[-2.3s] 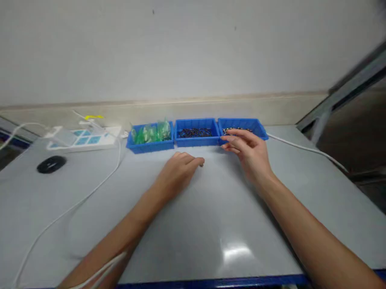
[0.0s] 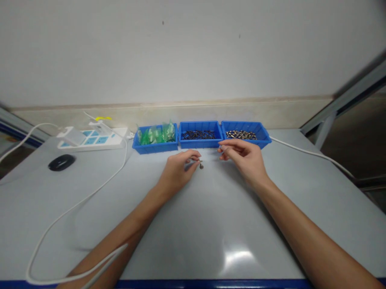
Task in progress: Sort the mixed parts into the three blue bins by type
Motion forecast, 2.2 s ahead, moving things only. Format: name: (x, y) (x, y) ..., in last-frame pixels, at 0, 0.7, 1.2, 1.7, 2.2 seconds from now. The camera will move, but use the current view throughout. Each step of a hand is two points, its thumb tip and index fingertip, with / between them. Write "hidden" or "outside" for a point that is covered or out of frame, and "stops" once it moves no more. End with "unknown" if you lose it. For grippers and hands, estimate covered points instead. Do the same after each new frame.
small silver screw: (201, 166) (204, 164) (236, 139) hidden hidden
left hand: (198, 163)/(201, 158) (206, 163)/(204, 158) (200, 169)/(204, 172) (204, 164)/(203, 154) (207, 163)/(201, 152)
right hand: (221, 148)/(219, 145) (210, 165)/(208, 161) (234, 137)/(237, 128) (218, 149)/(217, 145) (209, 165)/(207, 160)

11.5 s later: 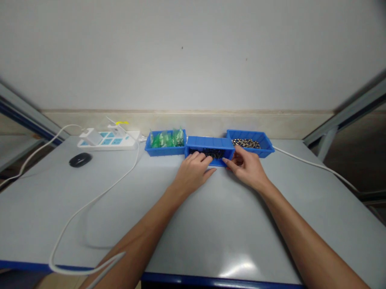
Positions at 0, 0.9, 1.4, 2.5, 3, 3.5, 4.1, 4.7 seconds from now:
blue plastic bin: (210, 151) (213, 145) (209, 136) (201, 135) stops
blue plastic bin: (250, 144) (250, 144) (250, 144) (263, 139) (210, 154) (190, 154) (199, 153) (218, 148)
bunch of black screws: (210, 154) (210, 179) stops
bunch of silver screws: (246, 144) (246, 144) hidden hidden (215, 158) (197, 156) hidden hidden
left hand: (215, 170)/(210, 165) (204, 163)/(211, 159) (200, 156)/(209, 150) (206, 147)/(211, 144) (219, 175)/(203, 140) (202, 171)/(183, 140) (211, 178)/(193, 138) (221, 172)/(209, 127)
right hand: (223, 161)/(230, 161) (229, 159)/(230, 161) (222, 139)/(229, 138) (260, 156)/(273, 160) (217, 176)/(231, 176) (212, 191)/(226, 168) (200, 192)/(209, 156) (201, 186)/(204, 158)

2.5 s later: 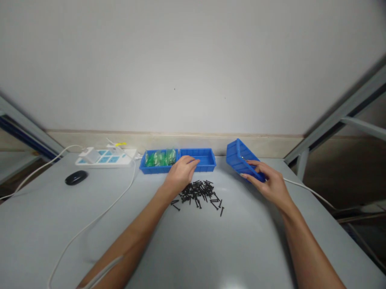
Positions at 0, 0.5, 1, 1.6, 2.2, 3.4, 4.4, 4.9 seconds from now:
blue plastic bin: (244, 161) (196, 176) (180, 175) (187, 174) (203, 171) (234, 165) stops
blue plastic bin: (160, 161) (160, 161) (160, 161) (160, 161) (160, 161) (160, 161) (152, 161) (161, 175)
bunch of silver screws: hidden (201, 179) (186, 177) hidden hidden (195, 206) stops
bunch of green parts bags: (161, 158) (161, 158) (161, 158) (161, 158) (161, 158) (161, 158) (154, 157) (172, 170)
left hand: (196, 167)/(201, 163) (203, 196)/(192, 161) (190, 191)/(175, 161) (197, 198)/(184, 159) (206, 192)/(196, 152) (202, 188)/(202, 171) (166, 183)/(168, 185) (176, 189)/(168, 165)
right hand: (243, 176)/(254, 180) (202, 196)/(213, 197) (200, 209)/(214, 187) (190, 211)/(199, 175) (190, 205)/(194, 177) (242, 176)/(233, 169) (165, 170)/(167, 170) (180, 181)/(188, 161)

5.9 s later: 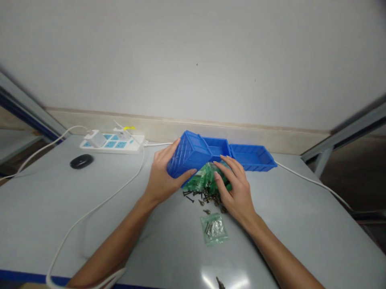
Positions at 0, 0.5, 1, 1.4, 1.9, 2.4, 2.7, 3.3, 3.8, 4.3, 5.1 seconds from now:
blue plastic bin: (189, 156) (165, 149) (162, 134) (170, 145) (173, 149) stops
bunch of green parts bags: (204, 180) (194, 179) (206, 184) (206, 184) (206, 184) (206, 184) (206, 184) (207, 180) (203, 181) (202, 182) (209, 183)
small clear green bag of metal parts: (214, 229) (214, 229) (214, 229) (214, 229) (214, 229) (214, 229) (214, 229) (215, 228) (213, 185) (211, 174) hidden
single metal screw: (220, 283) (220, 283) (220, 283) (220, 283) (220, 283) (220, 283) (220, 283) (220, 283) (220, 283) (220, 283) (228, 246)
left hand: (197, 171)/(181, 139) (173, 152)/(154, 132) (163, 151)/(166, 140) (188, 169)/(190, 169) (185, 163)/(185, 152) (199, 162)/(197, 150) (200, 169)/(202, 163) (209, 183)/(211, 178) (201, 172)/(204, 169) (200, 173)/(206, 168) (208, 181)/(214, 175)
right hand: (217, 175)/(213, 164) (202, 174)/(197, 166) (179, 151)/(177, 149) (186, 154)/(183, 154) (216, 144)/(213, 141) (229, 156)/(229, 147) (236, 168)/(236, 167) (214, 241)/(208, 225) (221, 197)/(216, 193) (219, 181)/(216, 180) (231, 243)/(227, 253)

